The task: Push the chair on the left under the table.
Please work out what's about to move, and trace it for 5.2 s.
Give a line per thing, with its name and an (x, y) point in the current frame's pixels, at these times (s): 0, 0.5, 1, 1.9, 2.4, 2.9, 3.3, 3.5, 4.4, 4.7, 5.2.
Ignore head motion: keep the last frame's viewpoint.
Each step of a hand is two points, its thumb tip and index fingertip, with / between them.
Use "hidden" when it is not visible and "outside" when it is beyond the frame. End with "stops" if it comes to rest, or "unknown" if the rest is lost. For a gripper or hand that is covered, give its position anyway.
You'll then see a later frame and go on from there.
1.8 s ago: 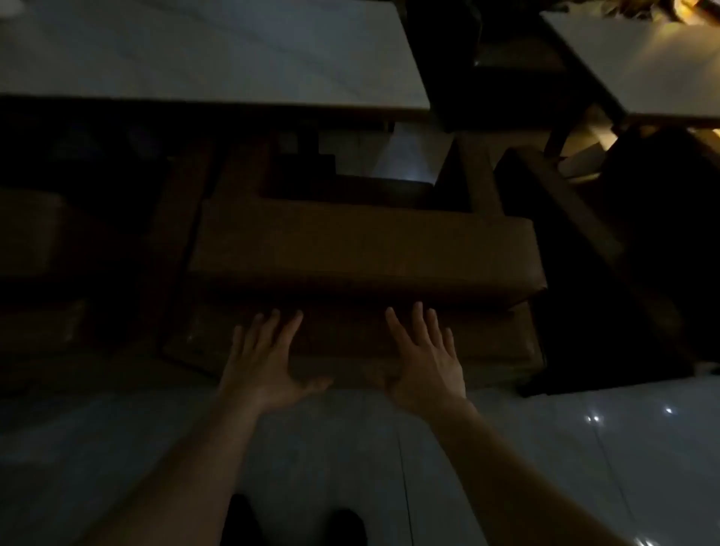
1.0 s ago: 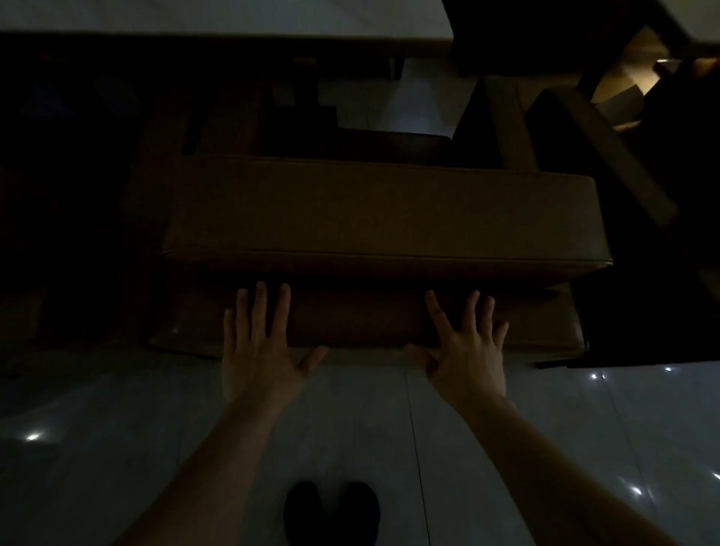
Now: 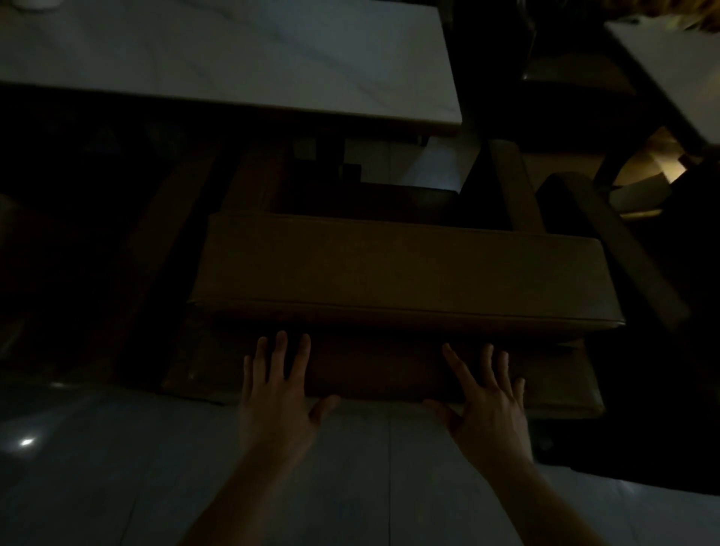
brown leather armchair: (396, 281) (405, 278) (410, 303) (404, 278) outside stops
brown leather armchair: (664, 298) (664, 298) (664, 298) (664, 298) (664, 298) (664, 298) (664, 298) (664, 298) outside outside outside
left hand: (338, 393)/(303, 340) (347, 392)/(315, 333) (351, 422)/(319, 365) (358, 387)/(331, 325) (555, 412)/(503, 317) outside outside outside outside outside outside
right hand: (427, 394)/(452, 342) (466, 402)/(500, 346) (476, 431)/(504, 379) (479, 391)/(504, 338) (697, 449)/outside outside outside outside outside outside outside

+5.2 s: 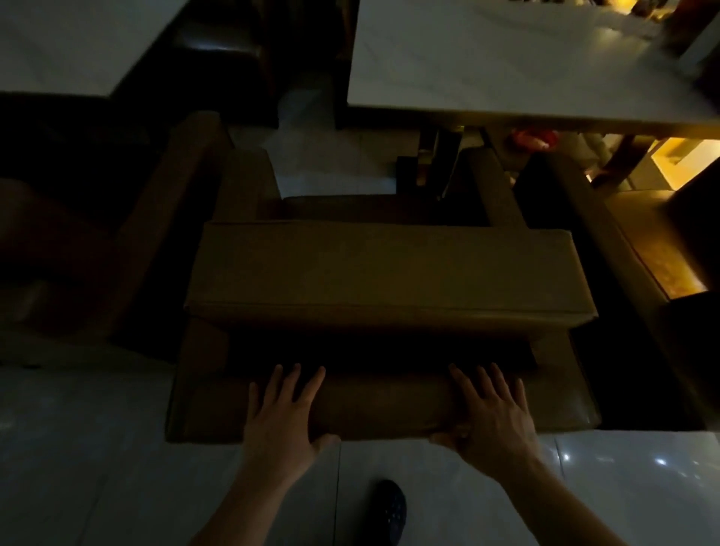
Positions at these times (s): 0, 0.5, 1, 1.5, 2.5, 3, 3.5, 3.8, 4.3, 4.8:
brown leather armchair: (385, 287) (382, 297) (383, 234) (382, 227) (560, 258) stops
brown leather armchair: (664, 276) (664, 276) (664, 276) (664, 276) (664, 276) (664, 276) (664, 276) (664, 276) (664, 276) outside
left hand: (341, 428)/(319, 359) (321, 451)/(310, 379) (332, 335)/(319, 282) (337, 332)/(320, 277) (606, 447)/(546, 287) outside outside outside outside outside
right hand: (426, 434)/(453, 362) (411, 443)/(445, 367) (408, 345)/(437, 285) (413, 331)/(438, 276) outside outside outside outside outside outside

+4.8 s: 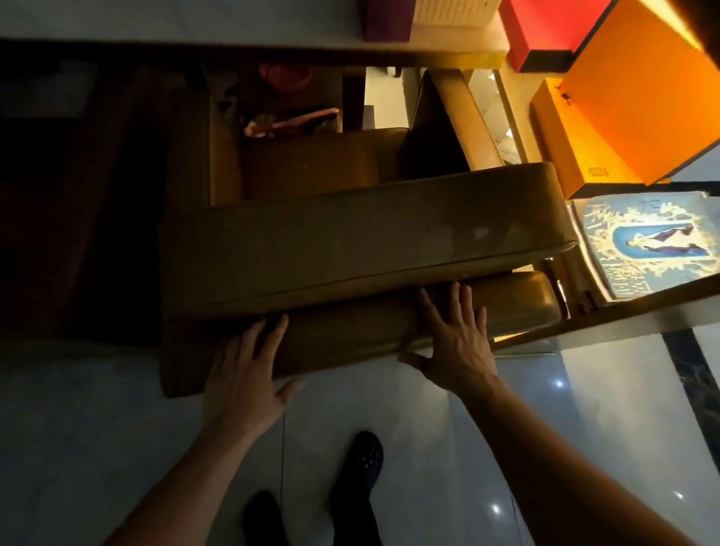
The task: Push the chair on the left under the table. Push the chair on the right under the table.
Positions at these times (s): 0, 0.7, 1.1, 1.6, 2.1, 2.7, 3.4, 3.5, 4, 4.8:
brown leather armchair: (360, 248) (362, 258) (362, 301) (364, 285) (357, 214) (357, 215) (357, 220) (356, 222) (159, 200) (159, 200)
left hand: (306, 377)/(280, 316) (287, 409)/(258, 359) (265, 465)/(239, 407) (268, 435)/(246, 380) (281, 317)/(260, 277) (281, 323)/(255, 284) (282, 322)/(258, 280) (283, 323)/(256, 275) (253, 337)/(226, 281) outside
right hand: (397, 354)/(426, 284) (377, 398)/(414, 338) (358, 451)/(401, 396) (360, 412)/(403, 370) (364, 318)/(395, 265) (365, 320)/(397, 271) (363, 321)/(397, 270) (364, 322)/(397, 268) (353, 333)/(384, 287) outside

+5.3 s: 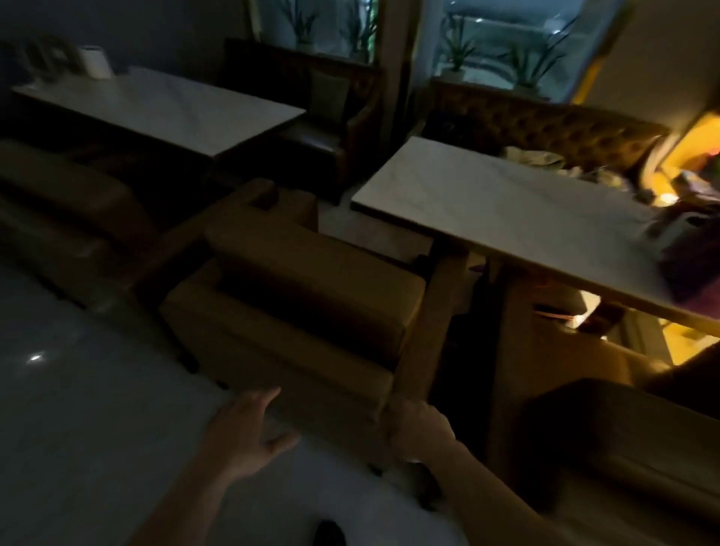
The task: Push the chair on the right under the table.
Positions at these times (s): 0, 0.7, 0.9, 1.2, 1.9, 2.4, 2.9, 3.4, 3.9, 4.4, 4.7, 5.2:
brown leather armchair: (84, 214) (84, 214) (84, 214) (84, 214) (84, 214) (84, 214) (84, 214) (84, 214) (84, 214) (84, 214) (84, 214) (128, 224)
brown leather armchair: (315, 293) (315, 293) (315, 293) (302, 268) (303, 264) (299, 258) outside stops
left hand: (304, 433)/(278, 382) (251, 327)/(242, 299) (247, 317)/(248, 285) (237, 325)/(249, 288) (241, 324)/(249, 291) (213, 306)/(222, 276) (156, 258)/(170, 230) outside outside outside outside outside/(4, 189)
right hand: (388, 433)/(388, 419) (315, 358)/(340, 332) (301, 363)/(336, 330) (299, 362)/(332, 335) (309, 364)/(338, 333) (298, 357)/(331, 332) (248, 319)/(274, 277) (43, 236)/(85, 211) outside outside/(19, 195) (3, 214)/(40, 200) (2, 213)/(44, 207)

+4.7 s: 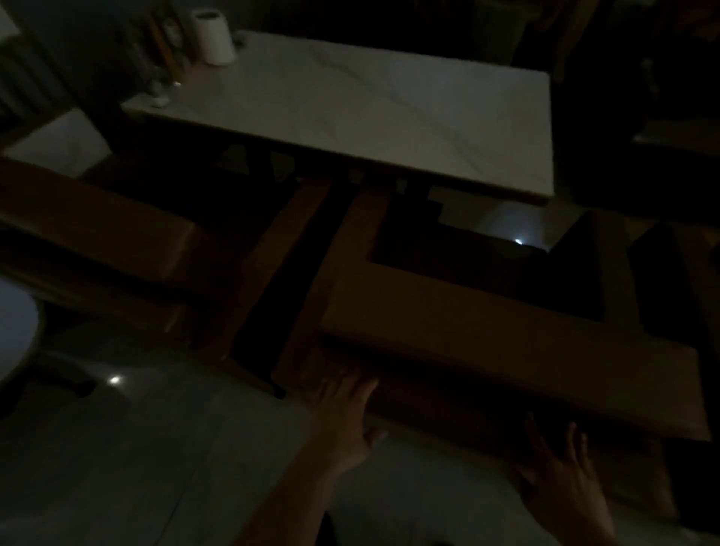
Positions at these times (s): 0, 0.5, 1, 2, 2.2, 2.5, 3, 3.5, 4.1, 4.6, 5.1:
brown leather armchair: (495, 349) (485, 340) (487, 362) (482, 348) (479, 351) (482, 354) (462, 348) (439, 329) stops
left hand: (388, 426)/(376, 370) (398, 415)/(392, 364) (388, 436)/(377, 385) (386, 414)/(376, 370) (387, 417)/(374, 373) (386, 417)/(376, 372) (385, 417)/(377, 370) (504, 462)/(474, 404) outside outside outside
right hand: (502, 453)/(538, 405) (474, 441)/(518, 403) (466, 469)/(506, 428) (470, 446)/(496, 417) (469, 452)/(499, 416) (470, 448)/(501, 412) (473, 456)/(504, 417) (599, 514)/(607, 471) outside unknown

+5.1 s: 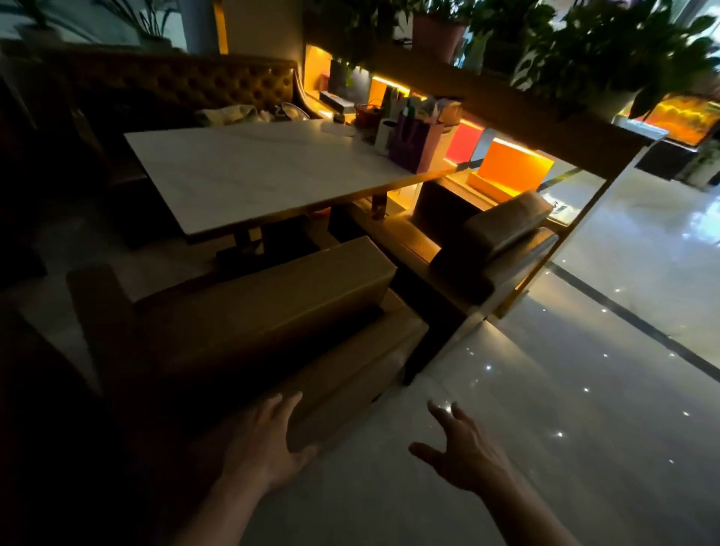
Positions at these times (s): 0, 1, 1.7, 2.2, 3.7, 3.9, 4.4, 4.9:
brown leather armchair: (264, 326) (286, 308) (292, 335) (293, 340) (285, 331) (279, 331) (274, 328) (271, 327)
left hand: (323, 441)/(297, 386) (317, 396)/(277, 363) (319, 446)/(277, 414) (305, 454)/(268, 416) (288, 442)/(253, 406) (288, 441)/(254, 405) (299, 421)/(264, 396) (343, 380)/(317, 363)
right hand: (409, 443)/(431, 395) (353, 368)/(346, 328) (359, 409)/(351, 368) (354, 417)/(344, 369) (338, 407)/(331, 364) (338, 406)/(330, 363) (350, 391)/(340, 357) (385, 363)/(371, 349)

